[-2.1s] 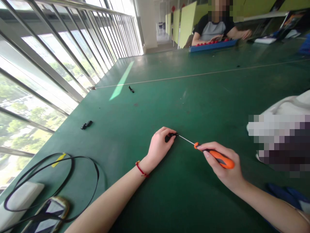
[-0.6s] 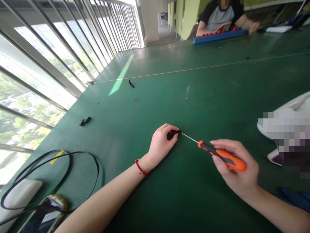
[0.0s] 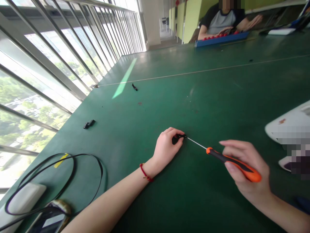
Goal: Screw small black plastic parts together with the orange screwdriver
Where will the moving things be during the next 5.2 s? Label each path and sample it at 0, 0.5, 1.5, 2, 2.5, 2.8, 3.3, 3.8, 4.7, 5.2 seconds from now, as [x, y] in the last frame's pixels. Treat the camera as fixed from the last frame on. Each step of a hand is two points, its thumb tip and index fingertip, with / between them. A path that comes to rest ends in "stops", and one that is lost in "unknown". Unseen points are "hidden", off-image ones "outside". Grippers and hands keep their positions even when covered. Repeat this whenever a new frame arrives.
orange and black screwdriver: [228, 161] [228, 158] [228, 159] [227, 152] [227, 160] [229, 160] [228, 159] [229, 159] [226, 159] [227, 163]
right hand: [222, 160]/[222, 147] [223, 161]/[224, 149] [219, 159]/[219, 150] [222, 159]/[226, 144] [221, 160]/[220, 148] [221, 159]/[223, 145] [219, 160]/[223, 148] [221, 159]/[230, 142] [219, 163]/[222, 150] [220, 162]/[226, 145]

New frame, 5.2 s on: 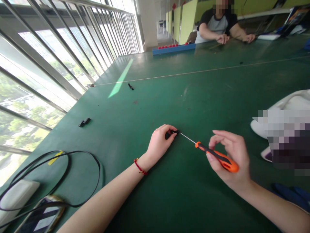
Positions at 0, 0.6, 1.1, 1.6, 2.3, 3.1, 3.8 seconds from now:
orange and black screwdriver: [213, 153] [213, 145] [213, 148] [214, 149] [213, 151] [212, 150] [217, 153]
right hand: [207, 154]/[212, 137] [209, 153]/[212, 140] [207, 149]/[205, 145] [206, 150]/[207, 145] [207, 151]/[207, 149] [206, 151]/[206, 143] [207, 152]/[207, 144]

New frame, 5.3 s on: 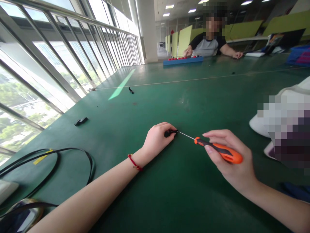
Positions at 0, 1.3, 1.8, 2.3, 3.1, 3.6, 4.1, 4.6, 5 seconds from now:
orange and black screwdriver: [214, 148] [214, 146] [216, 144] [215, 138] [215, 134] [214, 145] stops
right hand: [204, 146]/[206, 138] [207, 143]/[211, 135] [210, 139]/[213, 136] [209, 139]/[215, 130] [207, 133]/[214, 126] [203, 143]/[205, 137] [206, 143]/[209, 131] [203, 144]/[202, 139] [203, 143]/[201, 141]

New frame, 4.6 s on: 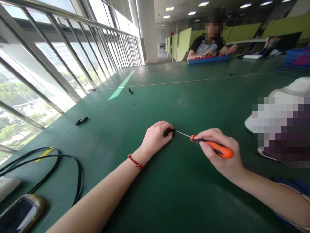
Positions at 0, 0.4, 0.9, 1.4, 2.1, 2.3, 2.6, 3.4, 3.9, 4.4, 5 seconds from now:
orange and black screwdriver: [208, 144] [207, 143] [191, 147] [191, 147] [191, 147] [191, 148] [192, 146] [196, 144] stops
small black plastic part: [169, 131] [167, 130] [165, 129] [164, 129] [164, 128] [164, 128] [164, 125] [182, 144] [181, 144] [167, 133] [106, 121]
left hand: [170, 133]/[173, 132] [169, 132]/[172, 131] [171, 130]/[170, 128] [170, 129]/[171, 129] [169, 128]/[171, 129] [169, 127]/[170, 128] [167, 126]/[168, 125] [180, 146]/[181, 143] [180, 147]/[180, 144] [169, 135]/[170, 135] [109, 125]/[106, 124]
right hand: [198, 143]/[197, 138] [198, 142]/[197, 140] [189, 152]/[182, 143] [190, 153]/[181, 145] [190, 153]/[181, 146] [190, 153]/[180, 146] [189, 152]/[181, 146] [186, 147]/[184, 143] [186, 147]/[183, 144] [190, 146]/[185, 144] [189, 149]/[185, 148]

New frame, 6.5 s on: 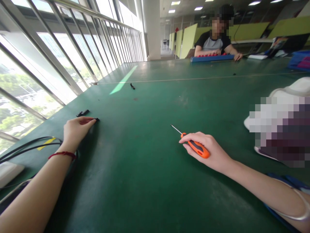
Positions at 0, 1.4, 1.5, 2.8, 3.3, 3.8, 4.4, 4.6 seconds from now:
orange and black screwdriver: [192, 143] [192, 143] [194, 141] [196, 135] [197, 136] [196, 136] [202, 138] [201, 138]
small black plastic part: [96, 120] [121, 113] [146, 118] [179, 124] [180, 124] [179, 123] [166, 122] [167, 123]
left hand: [97, 122]/[92, 120] [124, 117]/[122, 115] [148, 121]/[146, 119] [184, 127]/[184, 124] [185, 127]/[184, 123] [185, 126]/[185, 121] [170, 123]/[172, 122] [170, 124]/[173, 122]
right hand: [186, 148]/[181, 146] [185, 147]/[179, 144] [184, 145]/[179, 140] [189, 138]/[183, 126] [189, 138]/[185, 122] [189, 138]/[185, 124] [193, 139]/[194, 133] [192, 139]/[192, 134]

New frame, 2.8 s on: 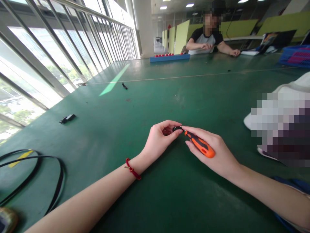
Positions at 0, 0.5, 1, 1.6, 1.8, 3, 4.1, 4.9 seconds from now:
orange and black screwdriver: [197, 140] [198, 141] [197, 141] [204, 144] [203, 144] [211, 140] [210, 143] [212, 138]
small black plastic part: [177, 128] [178, 128] [177, 126] [163, 125] [164, 126] [164, 126] [165, 127] [166, 128]
left hand: [183, 131]/[182, 127] [183, 131]/[182, 126] [184, 131]/[183, 125] [167, 127]/[169, 125] [167, 128]/[170, 125] [169, 127]/[172, 125] stops
right hand: [188, 143]/[181, 130] [189, 143]/[183, 125] [189, 144]/[183, 128] [193, 145]/[194, 139] [192, 145]/[193, 140] [197, 139]/[197, 137] [196, 140]/[195, 139] [200, 137]/[206, 136]

